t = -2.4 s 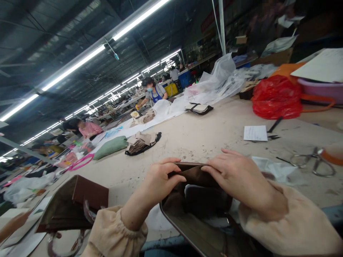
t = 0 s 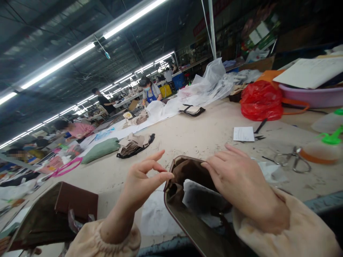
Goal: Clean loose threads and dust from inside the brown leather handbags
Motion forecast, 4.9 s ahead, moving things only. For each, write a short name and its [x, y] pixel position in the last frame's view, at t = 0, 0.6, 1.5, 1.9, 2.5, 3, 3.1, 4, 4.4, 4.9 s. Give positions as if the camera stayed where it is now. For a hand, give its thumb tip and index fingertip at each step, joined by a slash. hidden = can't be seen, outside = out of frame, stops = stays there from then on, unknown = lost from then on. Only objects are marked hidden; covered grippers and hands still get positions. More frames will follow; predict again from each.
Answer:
brown leather handbag: [205, 208] [214, 208] [208, 195] [207, 197] [207, 195] [208, 195] [208, 195] [208, 201] [209, 203] [212, 211]
left hand: [174, 174]/[169, 175] [191, 166]/[188, 156] [195, 155]/[194, 137] [192, 158]/[189, 156] [191, 153]/[190, 156] [192, 151]/[190, 154] [192, 151]/[190, 154] [189, 151]/[190, 153] [191, 163]/[180, 145] [192, 174]/[167, 145]
right hand: [208, 165]/[210, 173] [221, 164]/[225, 173] [216, 157]/[221, 163] [215, 159]/[219, 164] [214, 158]/[220, 164] [212, 158]/[218, 165] [210, 159]/[217, 165] [199, 151]/[203, 157] [199, 151]/[202, 155] [199, 148]/[203, 152]

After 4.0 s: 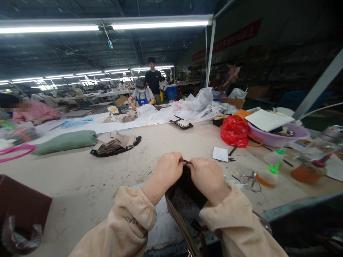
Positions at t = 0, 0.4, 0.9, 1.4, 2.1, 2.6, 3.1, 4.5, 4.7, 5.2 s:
brown leather handbag: [193, 211] [193, 213] [196, 220] [199, 226] [202, 214] [203, 212] [201, 212] [200, 209] stops
left hand: [181, 162]/[182, 163] [183, 173]/[174, 154] [184, 184]/[164, 153] [171, 185]/[164, 149] [181, 169]/[184, 144] [183, 169]/[192, 148] [186, 166]/[199, 151] [185, 170]/[184, 142] [187, 169]/[183, 142] [186, 168]/[183, 143]
right hand: [190, 163]/[193, 169] [190, 163]/[191, 167] [192, 161]/[193, 165] [193, 171]/[197, 174] [196, 169]/[199, 175] [197, 169]/[200, 176] [197, 168]/[200, 176] [194, 162]/[195, 166] stops

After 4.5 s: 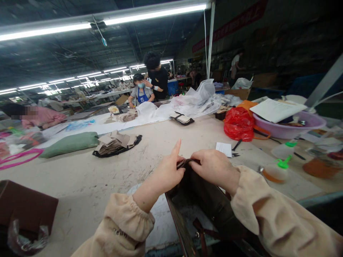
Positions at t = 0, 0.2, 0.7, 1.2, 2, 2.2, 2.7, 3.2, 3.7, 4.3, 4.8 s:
left hand: [183, 170]/[180, 139] [185, 168]/[180, 140] [184, 167]/[180, 141] [184, 167]/[182, 140] [175, 176]/[175, 150] [173, 170]/[176, 142] [184, 169]/[185, 165] [182, 167]/[184, 169] [181, 163]/[182, 166] [182, 163]/[182, 166] [184, 168]/[179, 150]
right hand: [193, 161]/[194, 165] [193, 160]/[195, 165] [191, 161]/[194, 165] [190, 161]/[192, 163] [191, 157]/[194, 163] [196, 159]/[197, 165] [200, 159]/[201, 167] [199, 159]/[202, 168] [198, 159]/[203, 168] [192, 161]/[190, 162] [191, 161]/[190, 163]

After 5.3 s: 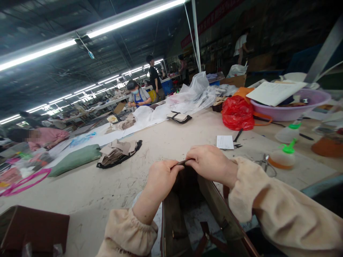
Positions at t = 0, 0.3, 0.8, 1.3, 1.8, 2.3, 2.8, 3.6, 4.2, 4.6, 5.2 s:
brown leather handbag: [196, 211] [196, 212] [194, 212] [194, 212] [197, 212] [197, 212] [194, 214] [192, 219] [191, 224] [196, 223] [207, 222]
white wiping cloth: hidden hidden hidden hidden hidden hidden hidden [264, 179] [264, 179] [244, 177] hidden
left hand: [181, 166]/[183, 168] [180, 165]/[180, 171] [177, 171]/[176, 173] [176, 168]/[175, 178] [177, 167]/[175, 177] [177, 168]/[181, 172] [178, 172]/[178, 160] [162, 149]/[173, 158] [169, 167]/[167, 172] [179, 165]/[175, 156] [190, 162]/[189, 172]
right hand: [188, 161]/[189, 164] [188, 160]/[190, 165] [188, 161]/[189, 164] [188, 161]/[189, 165] [189, 165]/[183, 163] [183, 164]/[186, 167] [192, 143]/[188, 151] [217, 158]/[206, 162] [239, 162]/[236, 157] [237, 170]/[232, 164] [228, 154]/[218, 144]

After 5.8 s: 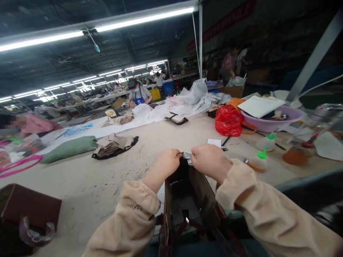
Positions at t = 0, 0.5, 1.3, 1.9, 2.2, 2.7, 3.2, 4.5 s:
brown leather handbag: [189, 203] [192, 199] [195, 197] [196, 196] [194, 196] stops
white wiping cloth: [188, 157] [143, 198] [146, 178] [146, 180] [146, 182] [152, 202] [146, 180] [161, 159]
right hand: [193, 153]/[196, 158] [197, 154]/[203, 161] [189, 155]/[196, 160] unknown

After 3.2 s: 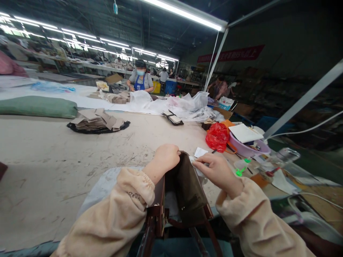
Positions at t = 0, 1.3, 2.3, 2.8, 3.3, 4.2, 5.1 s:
white wiping cloth: [196, 166] [200, 157] [212, 169] [196, 165] [201, 179] [188, 152] [195, 151]
right hand: [195, 163]/[195, 167] [201, 153]/[197, 155] [214, 160]/[209, 160] [191, 155]/[192, 159] [192, 167]/[195, 173] [186, 148]/[184, 148] [193, 144]/[191, 147]

